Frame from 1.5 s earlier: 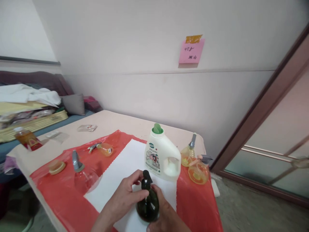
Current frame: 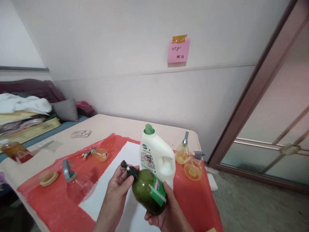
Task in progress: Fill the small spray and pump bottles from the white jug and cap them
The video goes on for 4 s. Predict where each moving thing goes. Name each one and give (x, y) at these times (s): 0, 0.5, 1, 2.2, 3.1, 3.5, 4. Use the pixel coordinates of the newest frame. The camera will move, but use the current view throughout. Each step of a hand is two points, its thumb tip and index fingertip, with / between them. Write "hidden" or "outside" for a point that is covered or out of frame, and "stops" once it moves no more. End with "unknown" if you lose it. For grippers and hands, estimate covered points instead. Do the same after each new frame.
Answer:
dark green bottle: (149, 191) (148, 192) (146, 192) (145, 196) (144, 192) (143, 193) (140, 195)
left hand: (133, 173)/(131, 167) (126, 170)/(127, 164) (130, 171)/(131, 168) (131, 173)/(132, 168) (129, 171)/(130, 167) (129, 171)/(129, 167) (133, 174)/(132, 169)
right hand: (162, 180)/(143, 191) (160, 181)/(141, 190) (159, 187)/(146, 183) (158, 186)/(138, 199) (155, 199)/(147, 181) (155, 195)/(145, 182) (152, 192)/(145, 186)

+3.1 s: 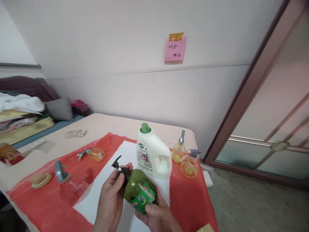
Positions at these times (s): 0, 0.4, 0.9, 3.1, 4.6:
dark green bottle: (140, 191) (139, 192) (136, 195) (184, 187) (184, 187)
black pump head: (120, 167) (119, 167) (121, 168) (190, 170) (190, 170)
clear pink bottle: (73, 189) (73, 189) (73, 189) (117, 178) (134, 204)
grey and pale green spray head: (61, 172) (61, 172) (61, 172) (86, 163) (110, 168)
left hand: (124, 172)/(125, 167) (124, 171)/(125, 167) (128, 174)/(128, 169) (99, 167)/(99, 164) (119, 167)/(122, 172)
right hand: (150, 198)/(144, 180) (151, 194)/(141, 182) (148, 192)/(141, 185) (158, 188)/(150, 186) (142, 209)/(141, 189)

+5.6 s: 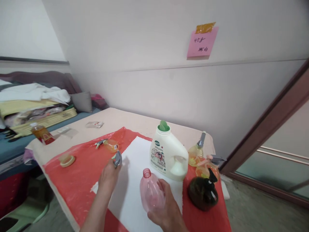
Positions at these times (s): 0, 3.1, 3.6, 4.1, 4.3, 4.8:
grey and pale green spray head: (117, 159) (119, 173) stops

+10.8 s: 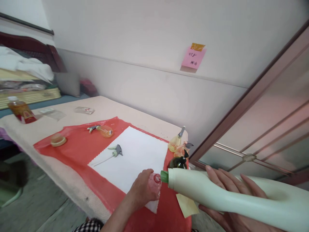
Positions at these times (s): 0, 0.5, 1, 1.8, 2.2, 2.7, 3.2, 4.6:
clear pink bottle: (154, 184) (155, 184) (155, 184) (155, 184) (155, 184) (155, 184) (149, 177) (147, 169)
white jug with green spout: (238, 198) (238, 197) (237, 197) (236, 197) (236, 196) (237, 196) hidden (153, 137)
left hand: (156, 192)/(153, 172) (155, 192)/(153, 171) (156, 194)/(153, 173) (156, 195)/(154, 172) (155, 194)/(154, 173) (156, 194)/(154, 172) (150, 188)/(150, 168) (150, 166)/(144, 152)

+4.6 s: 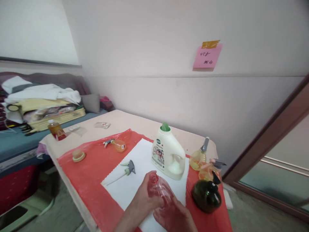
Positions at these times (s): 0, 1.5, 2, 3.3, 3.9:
clear pink bottle: (162, 198) (163, 186) (169, 183) (157, 186) (159, 186)
grey and pale green spray head: (130, 168) (140, 153) (149, 160) (138, 156) (141, 156)
left hand: (164, 198)/(157, 174) (141, 157)/(143, 156) (155, 164)/(156, 160) (142, 158)/(144, 158) (147, 160)/(147, 159)
right hand: (171, 192)/(162, 182) (173, 189)/(172, 176) (176, 184)/(176, 173) (173, 182)/(161, 182) (172, 186)/(159, 183)

